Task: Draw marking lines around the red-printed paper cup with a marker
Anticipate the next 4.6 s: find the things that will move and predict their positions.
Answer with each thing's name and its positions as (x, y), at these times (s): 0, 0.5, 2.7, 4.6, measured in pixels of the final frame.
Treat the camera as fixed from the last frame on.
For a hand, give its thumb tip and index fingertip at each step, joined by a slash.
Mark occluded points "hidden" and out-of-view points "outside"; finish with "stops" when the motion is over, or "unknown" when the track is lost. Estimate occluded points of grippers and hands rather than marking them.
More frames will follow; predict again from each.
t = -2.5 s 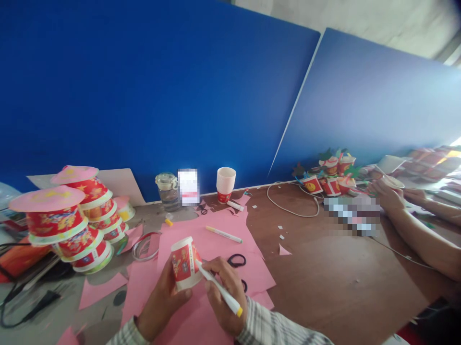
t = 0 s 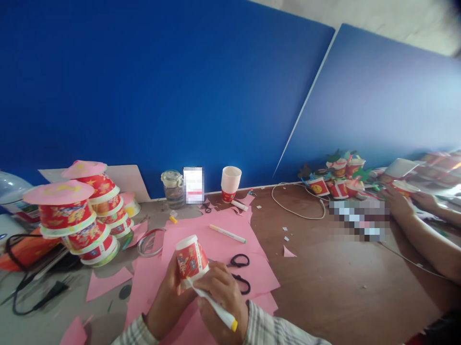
white marker with yellow end: (216, 308) (216, 305) (224, 284) (228, 279)
right hand: (200, 299)/(192, 290) (200, 295)/(193, 286) (211, 275)/(207, 266) (216, 270)/(210, 267)

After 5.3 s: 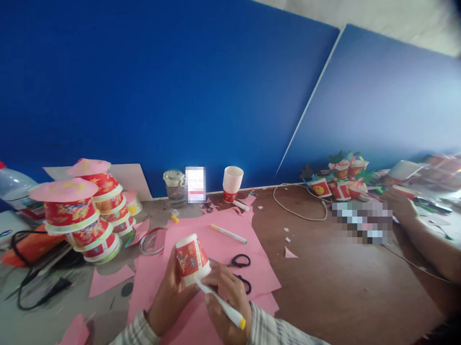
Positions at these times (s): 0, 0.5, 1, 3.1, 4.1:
red-printed paper cup: (192, 259) (191, 260) (190, 261) (189, 268) (190, 269)
white marker with yellow end: (222, 304) (219, 305) (226, 286) (228, 274) (225, 282)
right hand: (208, 290)/(201, 287) (205, 296)/(197, 294) (216, 279)/(208, 278) (220, 272)/(211, 273) (216, 281)/(207, 281)

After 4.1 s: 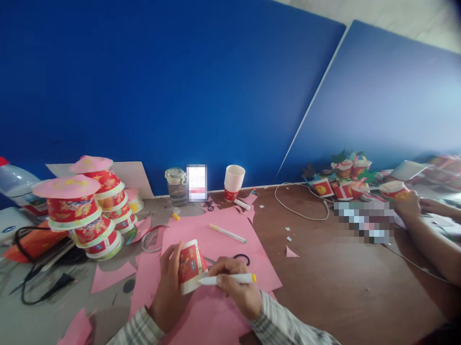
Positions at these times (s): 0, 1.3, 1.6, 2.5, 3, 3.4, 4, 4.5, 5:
white marker with yellow end: (227, 280) (230, 265) (230, 261) (230, 262) (227, 267) (226, 273) (221, 291) (229, 272) (230, 271)
right hand: (218, 279)/(209, 279) (226, 264)/(218, 267) (227, 260)/(221, 263) (226, 261)/(221, 265) (223, 265)/(216, 269) (219, 273)/(211, 276) (213, 288)/(201, 289) (221, 273)/(213, 275) (222, 273)/(213, 275)

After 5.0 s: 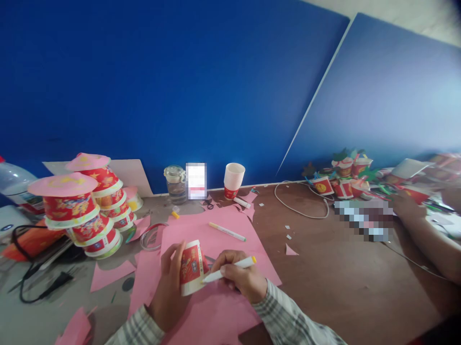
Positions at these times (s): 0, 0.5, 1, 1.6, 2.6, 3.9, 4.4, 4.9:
white marker with yellow end: (229, 269) (225, 284) (230, 280) (227, 281) (230, 275) (235, 260) (231, 269) (231, 273)
right hand: (221, 272)/(212, 274) (217, 285)/(205, 287) (221, 281)/(209, 283) (220, 283)/(206, 286) (222, 277)/(212, 280) (228, 259)/(221, 261) (224, 270)/(216, 273) (224, 274)/(214, 276)

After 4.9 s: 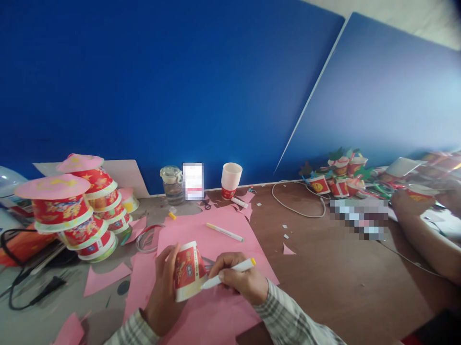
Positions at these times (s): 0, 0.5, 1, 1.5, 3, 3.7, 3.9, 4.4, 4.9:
white marker with yellow end: (228, 274) (231, 267) (229, 270) (234, 256) (230, 261) (231, 261) (231, 272) (229, 260) (230, 262)
right hand: (221, 275)/(210, 277) (225, 268)/(217, 271) (223, 270)/(215, 273) (231, 254)/(223, 255) (219, 261)/(212, 259) (219, 261)/(213, 260) (220, 272)/(213, 277) (218, 261)/(211, 258) (218, 262)/(211, 261)

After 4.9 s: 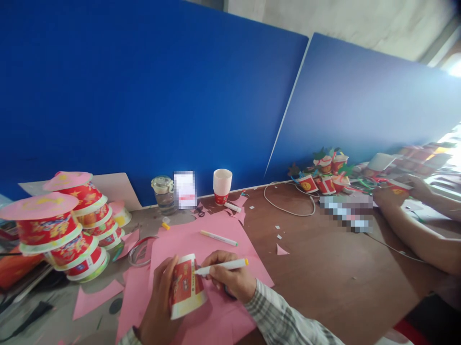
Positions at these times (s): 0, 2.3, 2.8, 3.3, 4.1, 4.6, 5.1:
white marker with yellow end: (222, 267) (222, 267) (222, 268) (221, 272) (223, 269) (222, 273) (222, 278)
right hand: (210, 268)/(204, 268) (212, 270)/(203, 271) (212, 273)/(204, 276) (213, 276)/(205, 277) (215, 275)/(205, 275) (215, 280)/(205, 281) (214, 283)/(204, 285)

